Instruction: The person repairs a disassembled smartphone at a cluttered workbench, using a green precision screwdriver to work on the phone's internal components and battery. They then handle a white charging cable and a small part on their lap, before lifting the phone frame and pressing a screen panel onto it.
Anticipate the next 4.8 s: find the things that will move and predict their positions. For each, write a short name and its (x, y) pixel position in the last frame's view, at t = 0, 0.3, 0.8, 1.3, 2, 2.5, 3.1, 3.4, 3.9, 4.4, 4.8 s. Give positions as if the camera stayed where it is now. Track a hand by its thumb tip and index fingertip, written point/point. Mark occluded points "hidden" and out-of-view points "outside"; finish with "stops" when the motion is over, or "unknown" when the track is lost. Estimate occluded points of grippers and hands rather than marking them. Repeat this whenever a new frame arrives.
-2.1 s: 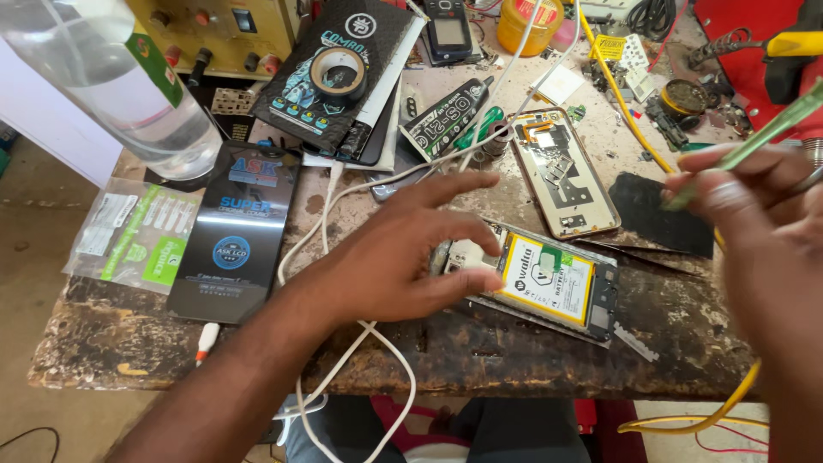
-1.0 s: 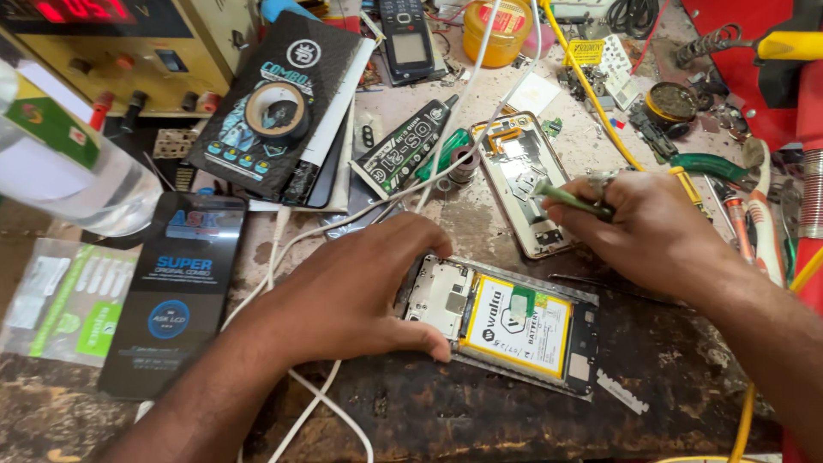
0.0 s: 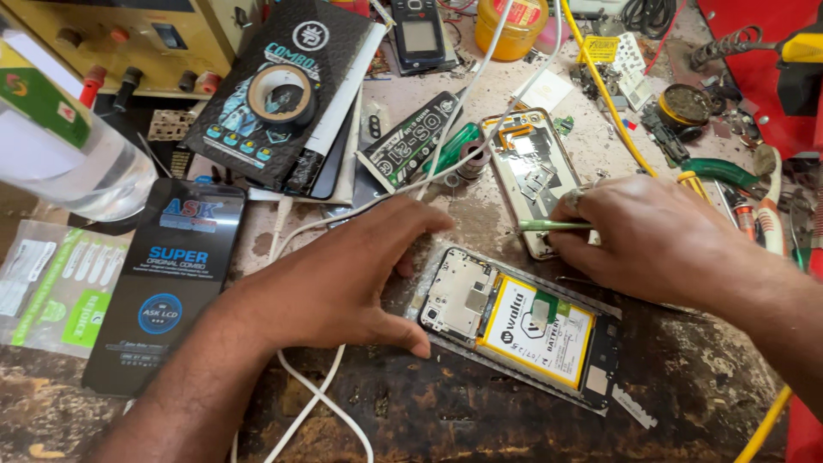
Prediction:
green precision screwdriver: (556, 225) (512, 226) (460, 234) (471, 238) (520, 189) (512, 195) (484, 202) (486, 202) (483, 207) (479, 211) (486, 214)
left hand: (432, 356)/(456, 217) (425, 378)/(444, 282) (433, 384)/(435, 288) (432, 381)/(435, 286) (434, 382)/(436, 288) (432, 385)/(436, 289) (431, 378)/(434, 286) (436, 374)/(438, 288) (446, 359)/(435, 293) (447, 359)/(456, 286) (450, 361)/(458, 288)
right hand: (555, 239)/(573, 226) (506, 242)/(505, 241) (453, 250)/(450, 234) (464, 256)/(470, 246) (502, 208)/(525, 171) (498, 224)/(515, 196) (480, 229)/(503, 189) (472, 223)/(495, 180) (475, 228)/(513, 197) (478, 238)/(516, 175) (477, 243)/(521, 191)

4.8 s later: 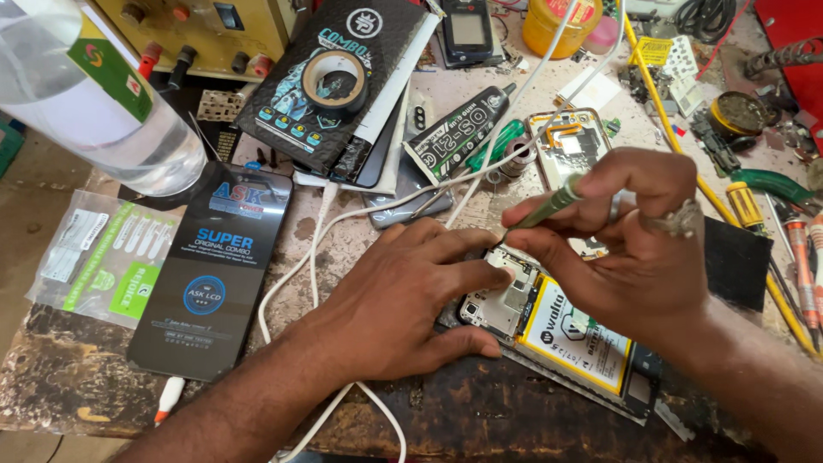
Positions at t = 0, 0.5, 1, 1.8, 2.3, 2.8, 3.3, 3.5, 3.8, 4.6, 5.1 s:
green precision screwdriver: (543, 210) (689, 175) (651, 222) (622, 186) (638, 174) (625, 186) (671, 157) (654, 168) (642, 202) (654, 184) (630, 202)
left hand: (493, 359)/(504, 285) (498, 358)/(504, 258) (498, 360)/(494, 237) stops
right hand: (529, 240)/(585, 187) (665, 198)/(658, 189) (620, 245)/(630, 226) (603, 196)/(595, 164) (617, 190)/(620, 177) (598, 203)/(611, 182) (637, 175)/(643, 167) (630, 181)/(636, 174) (608, 240)/(615, 228) (625, 208)/(628, 203) (607, 224)/(616, 218)

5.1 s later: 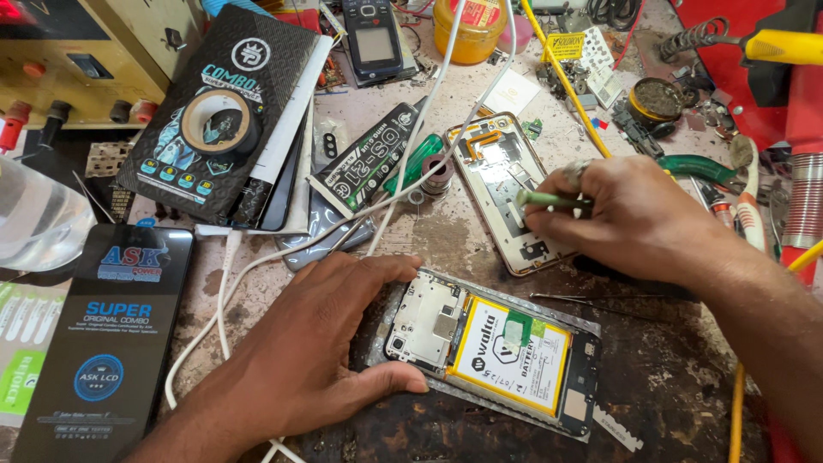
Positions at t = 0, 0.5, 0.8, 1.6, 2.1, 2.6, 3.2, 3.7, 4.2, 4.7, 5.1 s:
green precision screwdriver: (553, 201) (542, 184) (585, 141) (593, 165) (604, 182) (523, 298) (684, 116) (566, 181) (557, 175) (551, 177) (544, 196)
left hand: (423, 387)/(406, 265) (423, 388)/(405, 266) (422, 390)/(405, 267) (405, 342)/(398, 262) (450, 286)/(451, 267) (468, 267)/(471, 272) (425, 242)/(429, 266) (419, 236)/(425, 275) stops
right hand: (533, 226)/(544, 217) (523, 196)/(531, 186) (562, 161)/(576, 184) (561, 209)/(549, 203) (546, 224)/(539, 214) (521, 281)/(495, 261) (657, 154)/(670, 103) (538, 210)/(606, 107) (532, 199)/(624, 94) (521, 212)/(555, 152) (499, 215)/(549, 130)

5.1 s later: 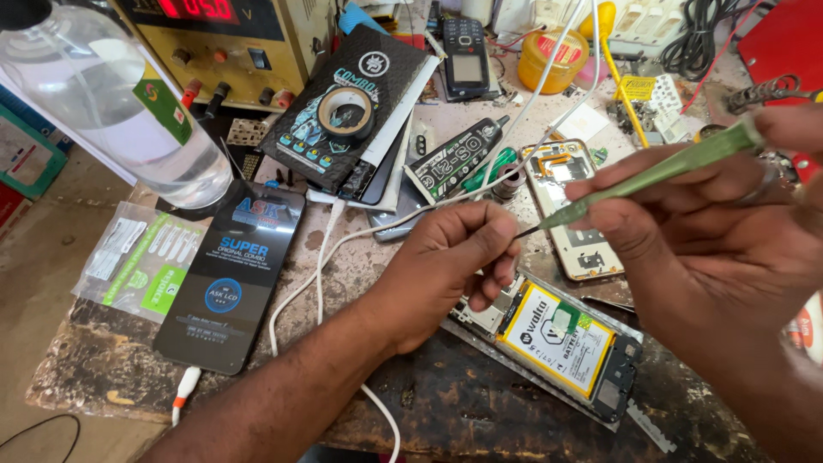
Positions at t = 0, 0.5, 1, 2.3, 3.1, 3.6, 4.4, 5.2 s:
green precision screwdriver: (637, 181) (574, 189) (494, 231) (486, 256) (485, 249) (487, 250) (618, 193) (746, 189)
left hand: (509, 220)/(510, 250) (476, 260)/(485, 259) (431, 301)/(457, 285) (481, 367)/(455, 229) (484, 357)/(460, 233) (481, 357)/(465, 243) (462, 286)/(462, 254) (611, 256)/(599, 232)
right hand: (599, 191)/(646, 134) (546, 210)/(621, 132) (494, 258)/(536, 197) (488, 286)/(525, 233) (466, 286)/(496, 245) (483, 283)/(512, 221) (588, 213)/(607, 184) (718, 201)/(753, 186)

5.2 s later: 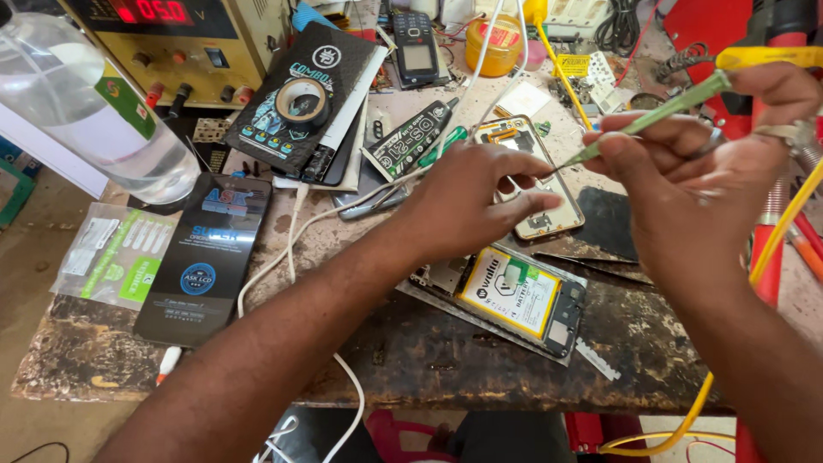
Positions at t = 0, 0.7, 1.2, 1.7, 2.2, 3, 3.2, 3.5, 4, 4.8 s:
green precision screwdriver: (637, 126) (695, 280) (569, 337) (575, 326) (447, 375) (300, 401) (306, 352) (311, 353) (324, 360) (241, 364)
white charging cable with orange-banded plug: (352, 378) (352, 378) (352, 378) (352, 378) (352, 378) (371, 306) (359, 288) (288, 278) (251, 305) (251, 305)
round black magnetic dish of screws: hidden hidden hidden hidden hidden (245, 404) (245, 402) (227, 406) (208, 414) (202, 411)
left hand: (544, 201)/(535, 184) (12, 443)/(9, 435) (80, 440)/(202, 347) (108, 418)/(221, 326) (107, 419)/(222, 336) (201, 393)/(244, 364) (180, 399)/(271, 375) (152, 409)/(251, 386) (157, 458)/(201, 389) (243, 444)/(153, 400)
right hand: (616, 138)/(642, 123) (686, 291)/(682, 271) (576, 334)/(576, 324) (586, 326)/(578, 324) (428, 411)/(434, 361) (323, 412)/(312, 387) (327, 365)/(327, 348) (324, 378)/(323, 342) (305, 381)/(335, 318) (233, 397)/(237, 355)

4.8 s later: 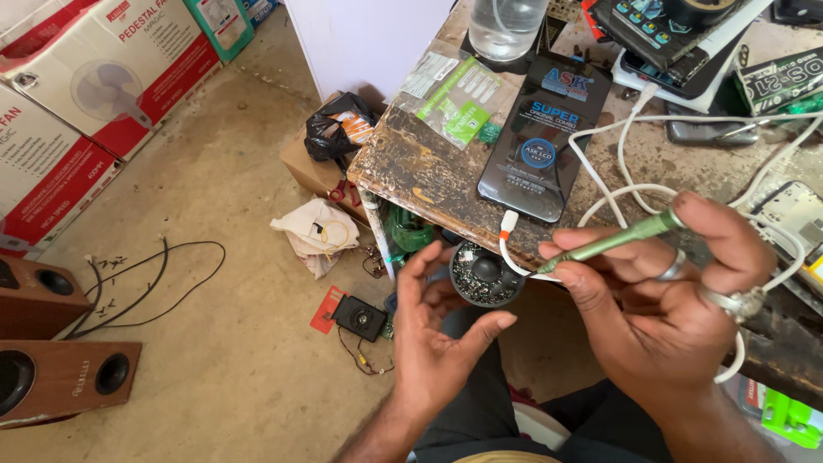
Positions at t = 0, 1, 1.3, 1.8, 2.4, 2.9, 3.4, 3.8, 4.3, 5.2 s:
green precision screwdriver: (604, 243) (606, 228) (605, 229) (604, 230) (585, 238) (586, 236) (584, 235) (555, 242) (518, 238) (691, 246)
left hand: (509, 318)/(437, 243) (521, 344)/(481, 280) (514, 343)/(465, 273) (519, 359)/(487, 294) (505, 346)/(455, 272) (503, 345)/(467, 270) (508, 355)/(471, 294) (504, 343)/(454, 270) (502, 348)/(440, 272) (568, 298)/(558, 276)
right hand: (572, 270)/(607, 232) (577, 259)/(668, 194) (577, 260)/(668, 190) (576, 260)/(664, 192) (564, 271)/(647, 205) (558, 266)/(635, 202) (555, 264)/(625, 210) (533, 272)/(612, 207) (501, 266)/(562, 202) (630, 270)/(647, 247)

